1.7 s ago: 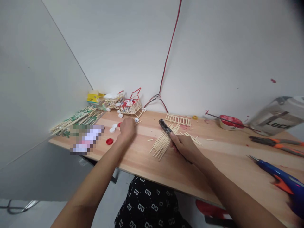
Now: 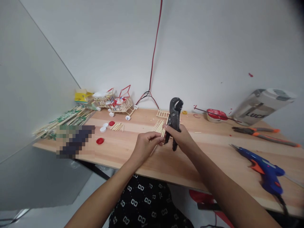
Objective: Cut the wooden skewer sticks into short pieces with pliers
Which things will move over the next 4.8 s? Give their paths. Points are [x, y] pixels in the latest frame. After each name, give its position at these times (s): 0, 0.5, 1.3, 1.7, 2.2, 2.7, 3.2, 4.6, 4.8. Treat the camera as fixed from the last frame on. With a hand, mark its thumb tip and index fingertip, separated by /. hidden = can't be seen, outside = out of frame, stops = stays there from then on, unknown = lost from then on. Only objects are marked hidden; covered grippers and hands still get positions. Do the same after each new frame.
black cutting pliers: [173, 122] [174, 121] [172, 122] [171, 122] [170, 122] [170, 124] [164, 130] [159, 131] [159, 131]
trimmed wooden skewer: [164, 130] [164, 129] [163, 130] [162, 130] [162, 131] [148, 121] [150, 124] [150, 127] [151, 127]
left hand: [164, 138]/[165, 141] [165, 138]/[166, 140] [163, 140]/[164, 142] [160, 133]/[162, 137] [164, 134]/[163, 135] [149, 127]/[149, 129] [149, 127]/[151, 132] [145, 134]/[147, 136] [145, 133]/[147, 135]
right hand: [164, 125]/[166, 133] [163, 125]/[167, 134] [161, 128]/[165, 135] [161, 128]/[165, 134] [161, 129]/[166, 134] [165, 127]/[169, 137] [163, 132]/[166, 143] [158, 133]/[165, 145] [157, 133]/[165, 145]

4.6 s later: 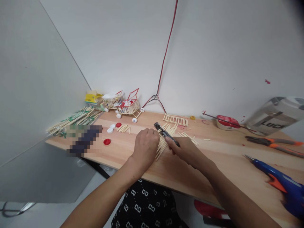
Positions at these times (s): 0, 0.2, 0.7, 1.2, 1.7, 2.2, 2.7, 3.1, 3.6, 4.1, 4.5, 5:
black cutting pliers: [167, 136] [167, 135] [162, 137] [160, 136] [165, 135] [184, 126] [182, 127] [185, 123] [184, 125] [189, 124] stops
trimmed wooden skewer: [158, 131] [158, 131] [153, 133] [151, 132] [140, 132] [150, 132] [162, 132] [173, 132] [174, 133] [130, 125] [121, 127] hidden
left hand: [153, 137]/[155, 140] [153, 137]/[154, 139] [147, 139]/[149, 141] [146, 139]/[148, 141] [140, 134]/[141, 138] [161, 127]/[162, 128] [165, 130]/[164, 131] [177, 131]/[174, 132] [178, 132]/[174, 134] [134, 124]/[134, 126] [119, 126]/[120, 126] [149, 138]/[148, 140]
right hand: [166, 138]/[172, 150] [165, 138]/[172, 150] [160, 139]/[168, 150] [159, 139]/[167, 150] [164, 138]/[173, 148] [186, 121]/[179, 134] [185, 122]/[177, 133] [176, 127]/[177, 129] [176, 128]/[176, 130] [186, 131]/[190, 136] [184, 128]/[187, 135] [183, 127]/[187, 136]

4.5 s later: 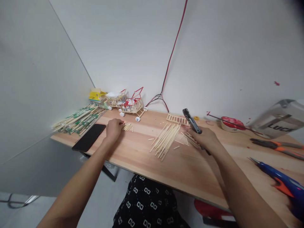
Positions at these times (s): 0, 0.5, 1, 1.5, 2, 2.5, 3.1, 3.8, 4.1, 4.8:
black cutting pliers: [193, 124] [195, 125] [193, 124] [191, 123] [200, 121] [203, 121] [188, 128] [191, 124] [196, 123] [193, 123]
long wooden skewer: hidden hidden hidden hidden [176, 130] [181, 138] [195, 140] [183, 127] [185, 131] [183, 130]
left hand: [123, 125]/[123, 124] [153, 137]/[152, 139] [152, 136]/[154, 136] [152, 137]/[153, 139] [168, 143]/[166, 145] [172, 138]/[170, 140] [177, 137]/[179, 138] [183, 136]/[183, 139] [184, 145]/[183, 139] [183, 144]/[184, 148]
right hand: [188, 129]/[191, 136] [188, 127]/[191, 136] [186, 128]/[189, 134] [185, 128]/[185, 131] [189, 124]/[187, 125] [191, 123]/[191, 126] [182, 135]/[178, 133] [182, 128]/[183, 133] [186, 126]/[187, 133] [183, 128]/[185, 137]

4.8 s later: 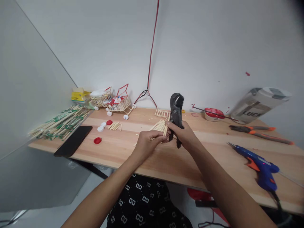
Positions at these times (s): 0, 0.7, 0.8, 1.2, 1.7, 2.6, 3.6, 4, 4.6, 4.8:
black cutting pliers: [176, 117] [174, 118] [174, 118] [173, 119] [174, 118] [173, 119] [164, 129] [165, 129] [163, 130] [162, 129]
long wooden skewer: [167, 124] [166, 117] [166, 117] [166, 122] [166, 124] [166, 123] [159, 107] [163, 109] [161, 113] [161, 113]
left hand: [167, 138]/[168, 141] [170, 139]/[171, 144] [170, 139]/[171, 144] [167, 141]/[170, 145] [167, 141]/[168, 143] [167, 131]/[169, 136] [149, 124]/[150, 131] [151, 127]/[152, 133] [149, 128]/[148, 133] [148, 128]/[146, 132]
right hand: [166, 122]/[169, 130] [165, 123]/[170, 132] [165, 123]/[169, 132] [164, 125]/[169, 133] [165, 123]/[169, 132] [165, 125]/[169, 131] [162, 132]/[165, 140] [163, 131]/[164, 141] [161, 132]/[163, 141] [160, 132]/[165, 142]

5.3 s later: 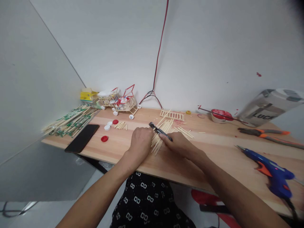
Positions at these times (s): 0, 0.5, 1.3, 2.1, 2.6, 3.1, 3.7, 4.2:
black cutting pliers: [162, 134] [160, 132] [162, 135] [162, 131] [161, 131] [162, 131] [158, 128] [159, 128]
long wooden skewer: [162, 118] [159, 118] [157, 123] [159, 120] [159, 119] [160, 119] [154, 117] [155, 117]
left hand: [147, 134]/[149, 137] [145, 132]/[146, 135] [146, 133]/[147, 135] [148, 130]/[150, 132] [147, 132]/[149, 134] [147, 131]/[149, 133] [145, 128]/[147, 128] [148, 127]/[149, 128]
right hand: [160, 135]/[168, 145] [158, 134]/[168, 144] [158, 144]/[167, 148] [160, 134]/[168, 143] [160, 136]/[167, 143] [161, 136]/[167, 142] [157, 132]/[164, 139] [158, 133]/[165, 137]

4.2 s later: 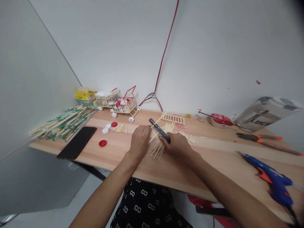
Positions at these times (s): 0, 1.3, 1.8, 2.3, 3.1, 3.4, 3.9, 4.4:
black cutting pliers: [161, 132] [166, 130] [193, 117] [202, 115] [229, 112] [201, 115] [185, 120] [188, 118]
long wooden skewer: [157, 121] [149, 127] [132, 123] [125, 121] hidden hidden hidden hidden
medium wooden skewer length: hidden hidden hidden hidden hidden [183, 129] [179, 131] [178, 123]
left hand: [150, 131]/[150, 132] [149, 129]/[150, 130] [133, 125]/[134, 127] [131, 120]/[132, 122] [184, 124]/[183, 124] [175, 122]/[173, 123] [174, 125]/[174, 125] [178, 128]/[175, 131]
right hand: [160, 137]/[167, 141] [165, 136]/[170, 143] [183, 120]/[182, 127] [193, 116]/[189, 121] [221, 108]/[212, 115] [193, 116]/[189, 120] [179, 127]/[178, 130] [178, 124]/[178, 127]

